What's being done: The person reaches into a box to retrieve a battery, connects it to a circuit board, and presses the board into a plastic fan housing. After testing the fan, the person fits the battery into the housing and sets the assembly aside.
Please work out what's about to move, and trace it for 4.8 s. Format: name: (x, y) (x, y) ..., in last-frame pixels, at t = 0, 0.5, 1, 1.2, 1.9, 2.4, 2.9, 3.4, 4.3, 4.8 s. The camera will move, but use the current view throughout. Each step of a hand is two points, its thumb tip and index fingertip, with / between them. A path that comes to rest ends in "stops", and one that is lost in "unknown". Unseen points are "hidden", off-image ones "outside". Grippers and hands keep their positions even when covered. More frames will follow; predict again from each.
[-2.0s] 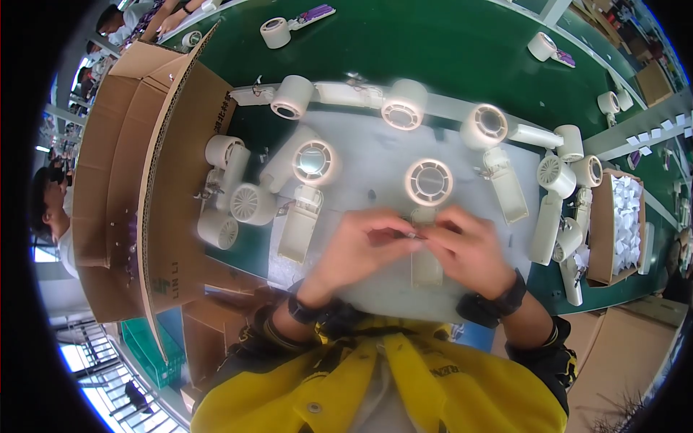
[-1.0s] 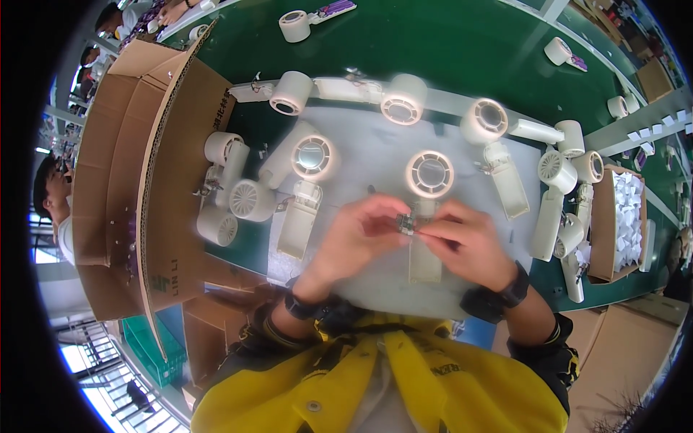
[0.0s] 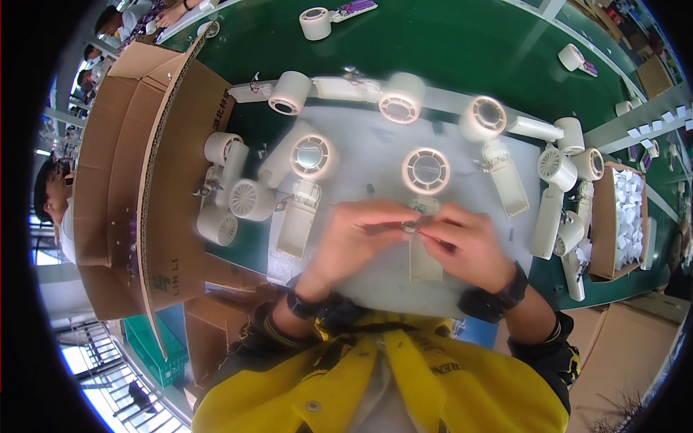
purple battery pack: hidden hidden hidden (452, 235) (456, 231) (458, 230) (465, 236) (464, 230) (470, 241) (472, 241)
small green circuit board: (408, 226) (407, 227) (409, 219) (412, 218) (427, 212) (431, 212) (433, 221) (434, 215) (439, 215) (443, 218)
left hand: (403, 240)/(413, 214) (402, 239)/(411, 217) (400, 235)/(415, 208) (401, 235)/(419, 207) (404, 231)/(417, 210) (410, 230)/(422, 212) (416, 237)/(436, 204) (411, 229)/(436, 202) (429, 225)/(448, 208) (434, 228)/(452, 207)
right hand: (423, 238)/(425, 234) (424, 238)/(428, 238) (422, 241)/(422, 234) (422, 237)/(423, 222) (426, 231)/(429, 201) (429, 227)/(434, 203) (441, 228)/(441, 215) (440, 221)/(443, 209) (479, 253)/(483, 247) (482, 249)/(487, 241)

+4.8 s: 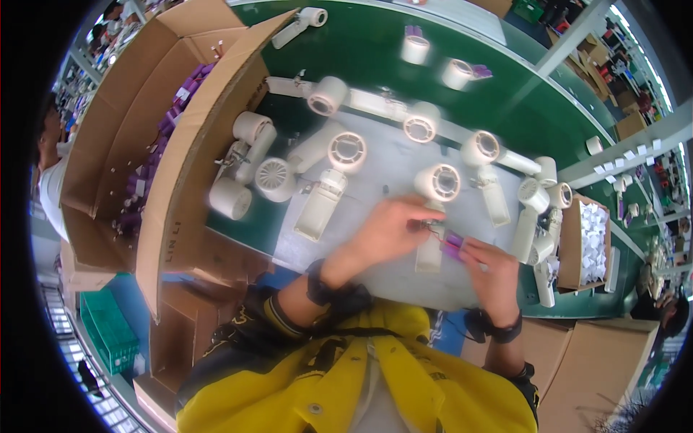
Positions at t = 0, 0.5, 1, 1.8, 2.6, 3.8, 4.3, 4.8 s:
white handheld fan housing: (434, 212) (434, 212) (434, 212) (431, 215) (430, 213) (429, 211) (428, 215) (430, 198)
purple battery pack: (456, 247) (443, 243) (456, 247) (460, 270) (433, 260) (429, 250) (428, 253) (461, 235)
small green circuit board: (432, 224) (415, 218) (426, 223) (436, 229) hidden hidden (433, 228) hidden
left hand: (422, 233)/(441, 216) (404, 228)/(423, 209) (413, 230)/(431, 212) (428, 241)/(443, 220) (427, 236)/(443, 221) (426, 258)/(442, 221) (425, 256)/(442, 219) (449, 250)/(457, 205)
right hand: (464, 255)/(468, 248) (451, 255)/(454, 247) (562, 252)/(570, 240) (462, 303)/(453, 232) (433, 288)/(439, 237) (426, 276)/(434, 231) (426, 285)/(434, 237) (459, 259)/(469, 213)

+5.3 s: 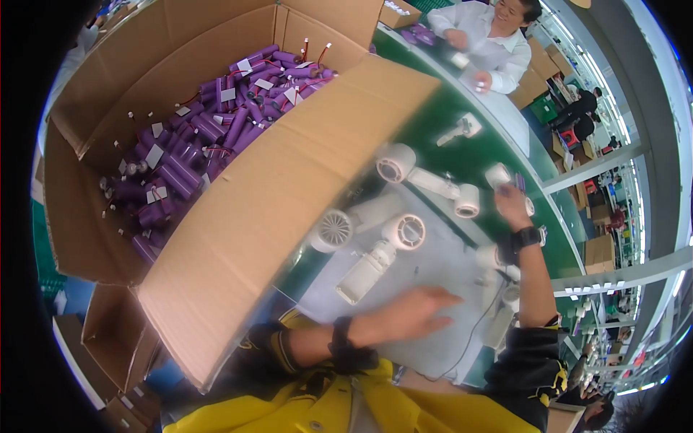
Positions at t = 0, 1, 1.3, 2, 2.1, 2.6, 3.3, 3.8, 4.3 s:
white handheld fan housing: (502, 184) (507, 212) stops
purple battery pack: (520, 184) (515, 239) stops
white handheld fan housing: (459, 130) (465, 169) (477, 177) (448, 275) (456, 280) (450, 289) (442, 302) stops
purple battery pack: hidden hidden hidden hidden hidden hidden (519, 316) (442, 304) (424, 320)
left hand: (447, 322)/(460, 300) (441, 330)/(448, 319) (443, 321)/(449, 310) (464, 296)/(470, 279) (464, 297)/(472, 283) (458, 299)/(462, 292) (434, 307)/(437, 299) (400, 304)/(416, 297) (391, 306)/(411, 299)
right hand: (494, 195)/(498, 185) (455, 190)/(456, 183) (471, 188)/(475, 177) (447, 343)/(439, 323) (446, 348)/(437, 319) (181, 193)/(204, 182) (538, 273)/(535, 262) (423, 299)/(431, 298) (411, 306)/(422, 313)

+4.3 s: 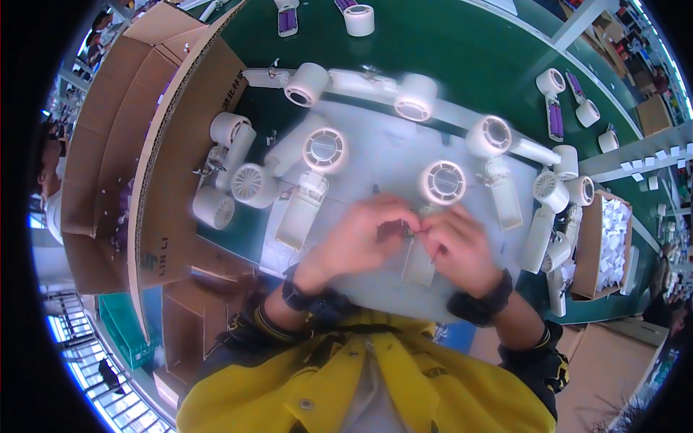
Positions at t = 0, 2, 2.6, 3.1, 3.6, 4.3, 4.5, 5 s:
purple battery pack: (442, 249) (496, 220) (467, 230) (466, 221) (442, 254) (437, 264) (440, 266) (454, 245)
small green circuit board: (406, 228) (401, 220) (401, 220) (405, 218) (408, 229) (412, 234) (410, 232) (421, 227)
left hand: (397, 239)/(415, 227) (470, 335)/(480, 288) (447, 307)/(460, 277) (410, 228)/(418, 199) (409, 245)/(413, 224) (412, 248)/(420, 231) (410, 249)/(420, 231) (411, 241)/(414, 227)
right hand: (425, 234)/(435, 240) (526, 178)/(545, 179) (470, 188)/(479, 171) (439, 215)/(444, 211) (427, 242)/(431, 242) (428, 251)/(430, 248) (428, 255)/(430, 250) (436, 232)/(435, 223)

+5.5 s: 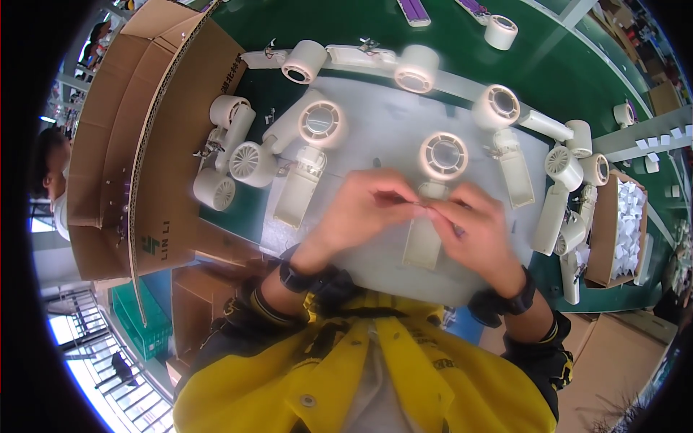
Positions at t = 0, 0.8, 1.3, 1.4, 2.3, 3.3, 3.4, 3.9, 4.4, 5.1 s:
purple battery pack: (458, 229) (458, 212) (457, 216) (457, 217) (457, 225) (462, 216) (463, 215) (469, 210) (468, 221) (479, 224)
small green circuit board: (420, 205) (412, 198) (415, 196) (416, 196) (430, 197) (433, 194) (433, 196) (439, 197) (439, 205) (441, 205)
left hand: (416, 216)/(416, 204) (408, 215)/(416, 187) (408, 215)/(417, 187) (408, 215)/(418, 188) (411, 211)/(431, 184) (416, 208)/(429, 191) (420, 210)/(432, 189) (426, 211)/(439, 184) (431, 211)/(455, 181) (435, 213)/(460, 183)
right hand: (431, 215)/(431, 210) (432, 217)/(425, 210) (435, 215)/(428, 209) (435, 215)/(428, 209) (433, 209)/(440, 187) (438, 205)/(440, 184) (437, 205)/(443, 187) (446, 202)/(453, 192) (449, 213)/(449, 197) (456, 213)/(453, 198)

